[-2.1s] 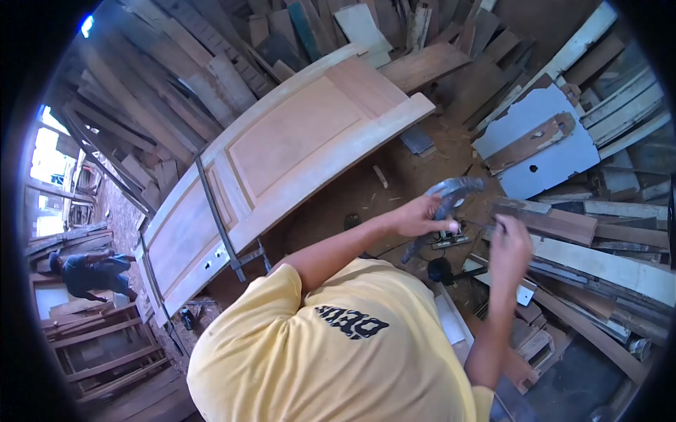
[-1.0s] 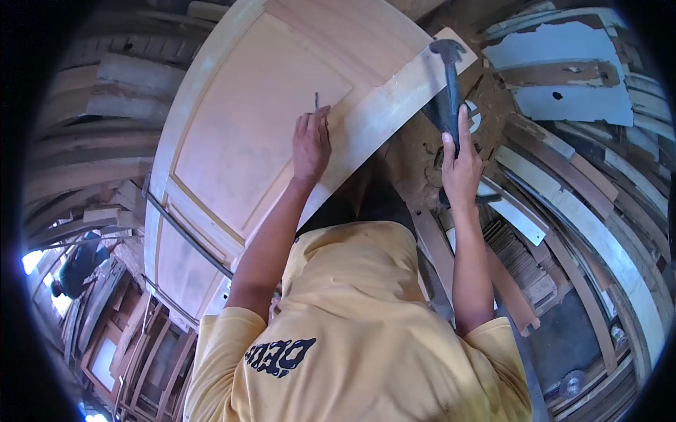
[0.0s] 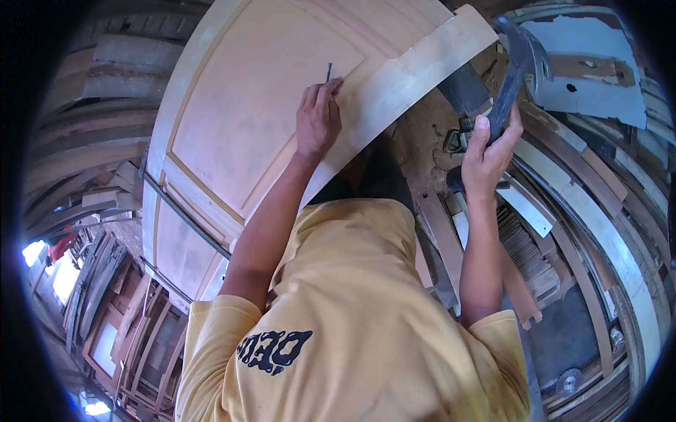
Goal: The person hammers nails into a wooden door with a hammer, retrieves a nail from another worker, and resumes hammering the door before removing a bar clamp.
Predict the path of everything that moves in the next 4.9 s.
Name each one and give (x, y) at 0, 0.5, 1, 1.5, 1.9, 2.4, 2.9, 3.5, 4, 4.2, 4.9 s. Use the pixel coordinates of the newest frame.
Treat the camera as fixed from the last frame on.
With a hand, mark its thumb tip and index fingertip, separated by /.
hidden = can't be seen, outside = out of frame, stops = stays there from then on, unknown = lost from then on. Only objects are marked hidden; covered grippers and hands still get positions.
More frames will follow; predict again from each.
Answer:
dark steel claw hammer: (510, 87) (437, 82) (454, 74) outside outside outside outside outside outside outside outside
long steel nail: (328, 75) (347, 82) (349, 86) (278, 42) (275, 44) (272, 48) (271, 51) outside outside outside outside
left hand: (332, 97)/(339, 82) (337, 94)/(336, 85) (332, 97)/(331, 90) (272, 56)/(267, 52) (272, 58)/(266, 54) (273, 60)/(266, 57) (270, 60)/(267, 60) outside outside outside outside
right hand: (480, 120)/(512, 102) (443, 123)/(444, 91) (446, 121)/(456, 90) outside outside outside outside outside outside outside outside

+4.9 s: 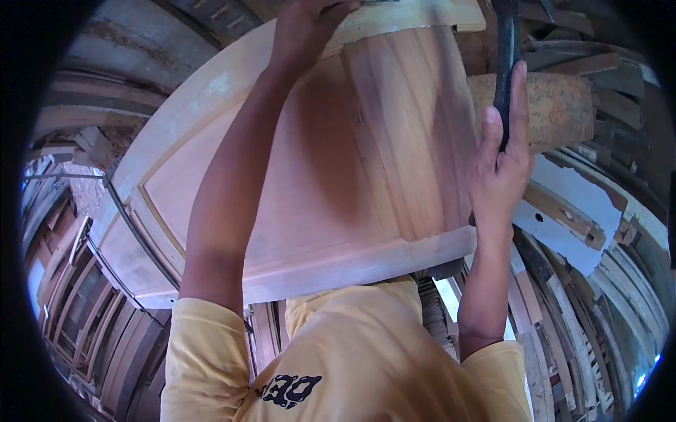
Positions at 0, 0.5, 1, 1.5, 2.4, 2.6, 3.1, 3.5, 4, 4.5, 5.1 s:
dark steel claw hammer: (506, 63) (475, 72) (478, 67) (476, 78) (415, 65) (378, 65) (401, 75) (459, 200) (368, 70) (471, 274) (454, 283)
long steel nail: (378, 2) (401, 12) (403, 12) (367, 1) (340, 26) (331, 27) (337, 28) (336, 27) (334, 29) (464, 180) (466, 224)
left hand: (354, 6)/(356, 2) (375, 7)/(376, 4) (380, 6)/(384, 4) (345, 5)/(347, 2) (314, 30)/(318, 23) (315, 31)/(319, 23) (316, 32)/(318, 26) (313, 29)/(318, 25) (313, 33)/(319, 27) (449, 168)/(456, 164) (456, 209)/(466, 213)
right hand: (492, 108)/(519, 69) (468, 113)/(483, 78) (469, 109)/(488, 71) (464, 119)/(486, 82) (412, 120)/(430, 72) (394, 122)/(403, 82) (399, 121)/(413, 81) (425, 238)/(461, 207) (367, 125)/(387, 82) (443, 294)/(471, 280) (432, 301)/(454, 293)

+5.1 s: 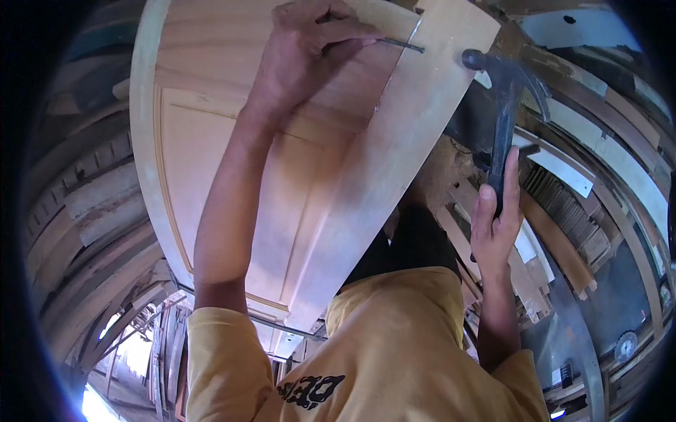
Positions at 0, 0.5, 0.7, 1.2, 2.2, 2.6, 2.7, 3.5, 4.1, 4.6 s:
dark steel claw hammer: (503, 137) (526, 136) (468, 118) (510, 169) (481, 192) (481, 193) (461, 187) (501, 214) (300, 294) (299, 327)
long steel nail: (399, 43) (398, 45) (393, 45) (369, 92) (362, 113) (362, 112) (361, 112) (391, 219) (305, 321) (304, 325)
left hand: (362, 44)/(370, 33) (365, 40)/(370, 31) (366, 40)/(372, 32) (340, 95)/(343, 83) (330, 113)/(341, 101) (329, 108)/(338, 98) (329, 110)/(338, 101) (367, 228)/(366, 216) (314, 323)/(314, 324) (313, 327)/(311, 328)
right hand: (492, 187)/(516, 153) (480, 190)/(510, 157) (464, 177)/(484, 136) (487, 219)/(520, 189) (444, 240)/(460, 215) (449, 236)/(471, 208) (444, 233)/(466, 203) (491, 251)/(508, 210) (330, 306)/(303, 293) (315, 321)/(298, 334)

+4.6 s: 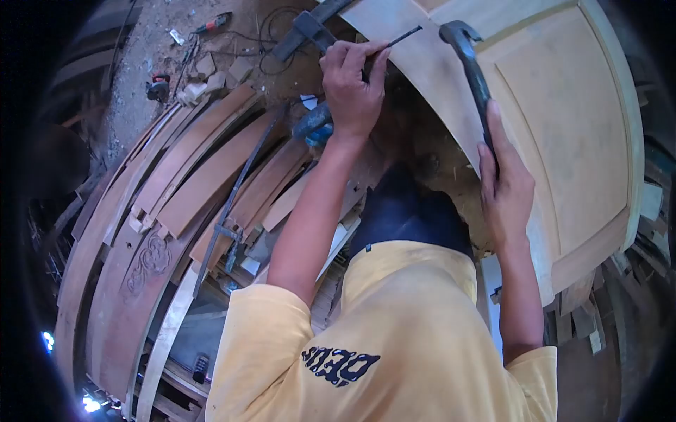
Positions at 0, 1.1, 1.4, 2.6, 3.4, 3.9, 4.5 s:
dark steel claw hammer: (478, 90) (504, 96) (476, 87) (603, 91) hidden (610, 30) hidden
long steel nail: (402, 37) (421, 47) (418, 47) outside hidden hidden hidden
left hand: (384, 49)/(380, 44) (402, 61)/(399, 51) (400, 58)/(400, 47) outside outside outside unknown
right hand: (483, 144)/(492, 101) (498, 149)/(514, 111) (480, 142)/(489, 102) (603, 116)/(613, 95) unknown

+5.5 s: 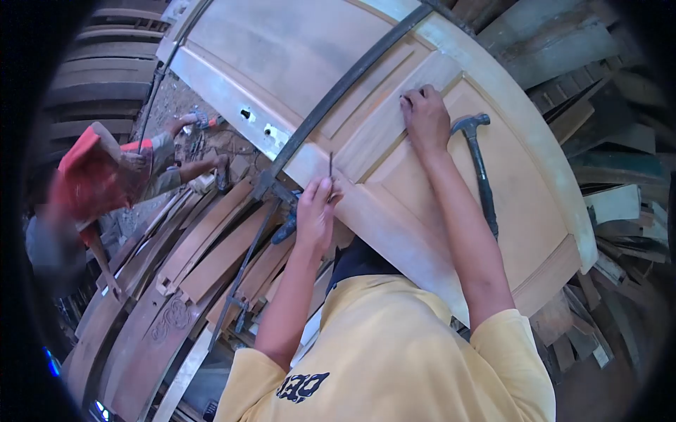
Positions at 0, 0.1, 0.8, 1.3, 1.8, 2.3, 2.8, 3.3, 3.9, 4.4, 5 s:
long steel nail: (331, 167) (320, 182) (310, 210) (316, 209) (340, 208) (328, 159) (342, 192) (344, 196) (351, 202) stops
left hand: (325, 179)/(331, 179) (316, 194)/(322, 193) (306, 222)/(311, 220) (313, 222)/(317, 220) (333, 218)/(335, 218) (318, 172)/(318, 164) (327, 194)/(330, 189) (327, 202)/(335, 189) (334, 212)/(340, 189) (338, 211)/(336, 190) (340, 209)/(335, 187)
right hand: (404, 102)/(409, 96) (404, 100)/(409, 96) (463, 72)/(472, 52) (370, 158)/(377, 123) (441, 79)/(457, 57) (474, 172)/(496, 168) (475, 172)/(489, 180) (476, 175)/(491, 179) (477, 187)/(493, 184) stops

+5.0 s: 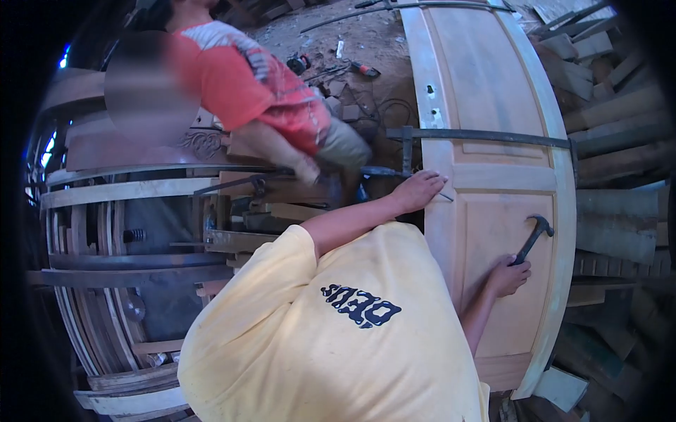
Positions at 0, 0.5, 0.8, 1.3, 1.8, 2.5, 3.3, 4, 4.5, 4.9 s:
dark steel claw hammer: (527, 248) (525, 248) (523, 247) (501, 215) (441, 102) (438, 80) (446, 71) (392, 26) hidden hidden
long steel nail: (445, 196) (429, 178) (375, 134) (313, 178) (276, 206) (282, 154) (292, 101) hidden hidden hidden
left hand: (435, 191)/(445, 178) (419, 177)/(421, 171) (369, 141)/(372, 136) (297, 199)/(294, 196) (275, 209)/(275, 211) (279, 205)/(278, 209) (292, 101)/(294, 104) (309, 77)/(308, 77) (296, 94)/(293, 97) (270, 23)/(273, 24)
right hand: (515, 256)/(523, 264) (515, 256)/(524, 264) (516, 255)/(525, 264) (508, 209)/(515, 215) (455, 111)/(467, 111) (446, 92)/(464, 93) (450, 83)/(470, 86) outside outside outside

